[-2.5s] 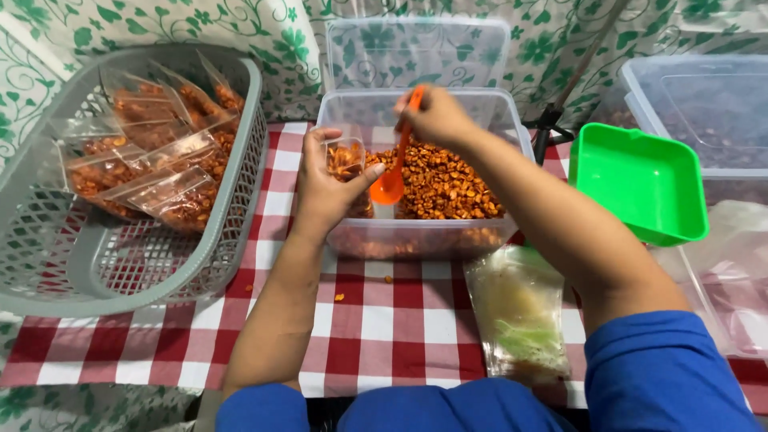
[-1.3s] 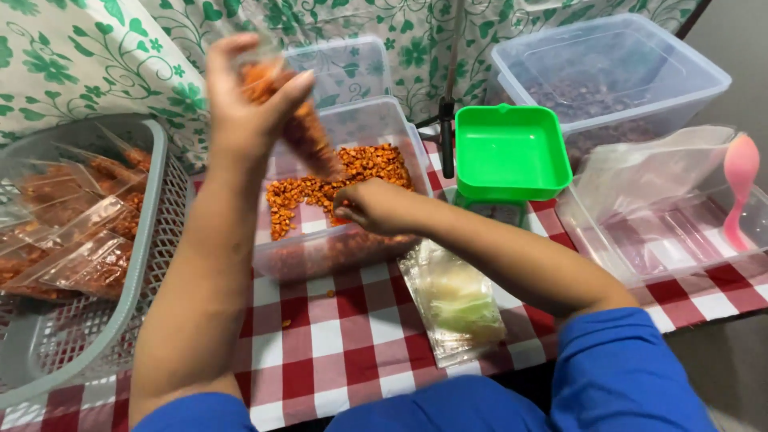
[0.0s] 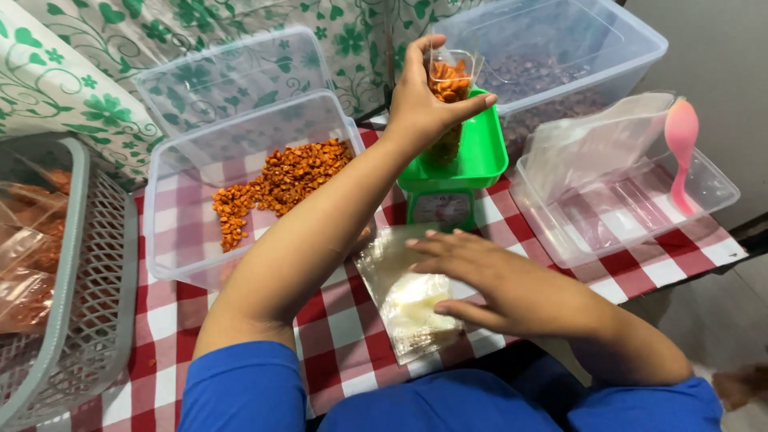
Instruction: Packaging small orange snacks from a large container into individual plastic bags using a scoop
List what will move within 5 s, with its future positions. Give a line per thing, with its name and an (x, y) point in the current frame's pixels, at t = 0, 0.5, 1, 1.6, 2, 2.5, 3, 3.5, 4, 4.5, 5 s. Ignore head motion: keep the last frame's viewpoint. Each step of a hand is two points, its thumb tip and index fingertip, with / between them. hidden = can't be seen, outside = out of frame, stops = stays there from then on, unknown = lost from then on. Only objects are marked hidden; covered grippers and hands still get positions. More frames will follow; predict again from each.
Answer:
clear bag of orange snacks: (448, 108) (453, 102) (449, 104) (452, 109) (452, 109) (452, 109) (452, 95) (337, 271) (322, 285) (326, 295) (323, 298)
left hand: (489, 101)/(441, 43) (489, 105)/(428, 52) (484, 102)/(374, 38) (340, 300)/(337, 301) (341, 292)/(338, 295) (338, 295)/(334, 295) (322, 318)/(316, 315) (326, 312)/(294, 252) (321, 296)/(312, 272) (306, 301)/(313, 290) (298, 302)/(301, 297)
right hand: (438, 311)/(411, 270) (513, 228)/(502, 192) (527, 215)/(528, 182) (525, 197)/(536, 187) (513, 197)/(515, 192) (551, 152)/(570, 143) (426, 88)/(462, 25) (315, 309)/(300, 249) (303, 307)/(298, 271) (310, 301)/(312, 290) (301, 302)/(300, 293)

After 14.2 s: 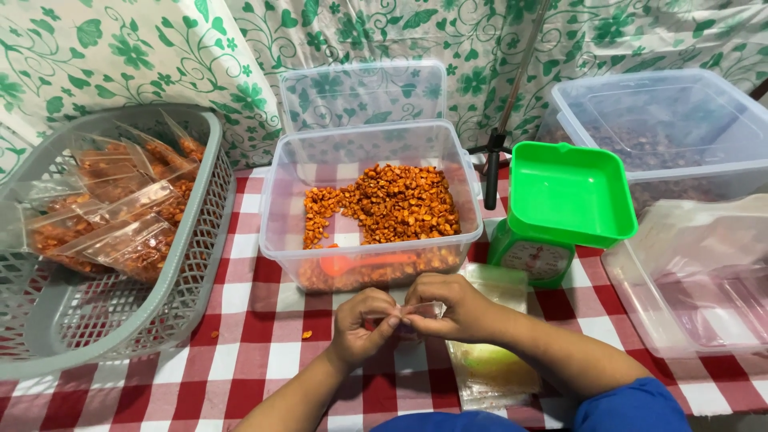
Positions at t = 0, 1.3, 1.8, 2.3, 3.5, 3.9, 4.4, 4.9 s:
clear bag of orange snacks: (406, 320) (390, 331) (273, 333) (19, 236) (72, 257) stops
left hand: (397, 318)/(397, 317) (406, 351)/(394, 302) (305, 383)/(295, 323) (131, 399)/(133, 366) (204, 397)/(194, 357) (362, 404)/(362, 364) (438, 377)/(443, 346) (440, 376)/(444, 345)
right hand: (402, 322)/(406, 314) (403, 326)/(406, 317) (283, 277)/(275, 285) (43, 165)/(74, 187) (274, 289)/(234, 238) (511, 325)/(496, 268) (506, 304)/(483, 276) (501, 307)/(489, 283)

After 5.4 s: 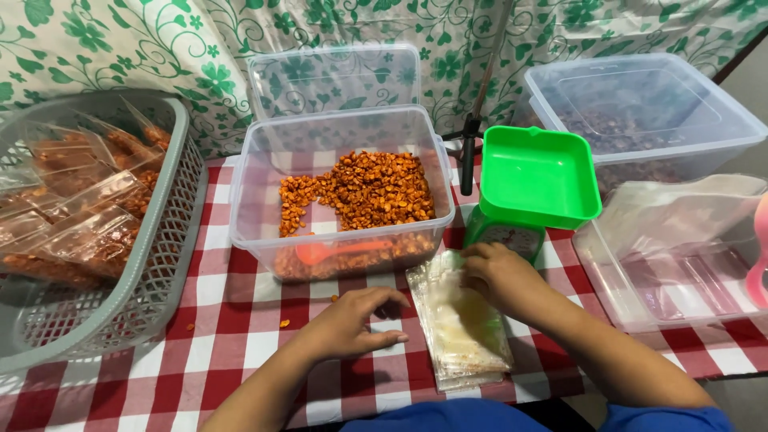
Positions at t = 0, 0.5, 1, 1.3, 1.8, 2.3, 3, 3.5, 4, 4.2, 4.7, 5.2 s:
empty clear plastic bag: (463, 314) (400, 325) (387, 325) (396, 312) (401, 305) (394, 296) (394, 291) (389, 290) (379, 271) (377, 268) stops
left hand: (404, 338)/(404, 309) (417, 358)/(435, 274) (419, 345)/(419, 249) (423, 330)/(425, 251) (425, 332)/(426, 256) (414, 326)/(418, 262) (415, 303)/(402, 252) (393, 300)/(373, 262) (355, 307)/(305, 247) (341, 299)/(316, 253) (334, 300)/(315, 259) (320, 292)/(312, 261)
right hand: (463, 284)/(461, 278) (399, 317)/(392, 295) (399, 293)/(411, 286) (409, 291)/(421, 283) (421, 304)/(423, 299) (434, 300)/(406, 313) (405, 305)/(389, 283) (427, 310)/(413, 282) (436, 302)/(427, 278) (437, 304)/(425, 270) (432, 302)/(419, 269) (429, 305)/(416, 272)

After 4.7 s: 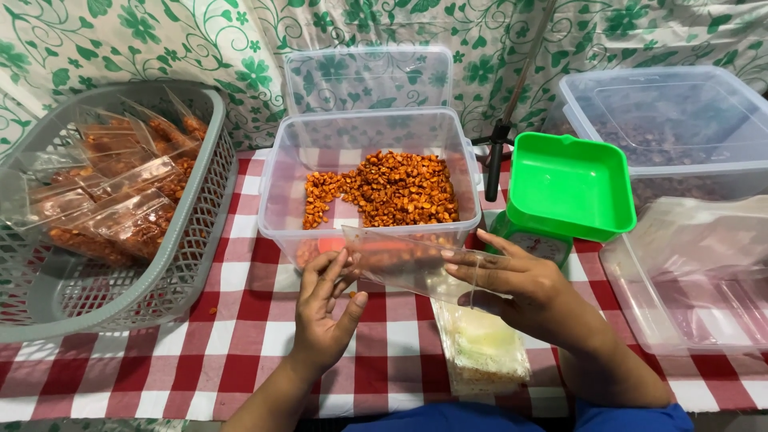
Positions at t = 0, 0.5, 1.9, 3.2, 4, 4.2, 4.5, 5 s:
empty clear plastic bag: (408, 264) (405, 266) (399, 283) (391, 290) (392, 294) stops
left hand: (360, 295)/(343, 253) (346, 286)/(340, 255) (346, 272)/(346, 273) (332, 284)/(336, 286) (326, 291)/(334, 291) (325, 292)/(330, 292) (327, 289)/(335, 291) (326, 298)/(334, 299)
right hand: (460, 304)/(450, 269) (457, 307)/(447, 272) (454, 316)/(435, 288) (448, 320)/(433, 286) (449, 325)/(431, 290) stops

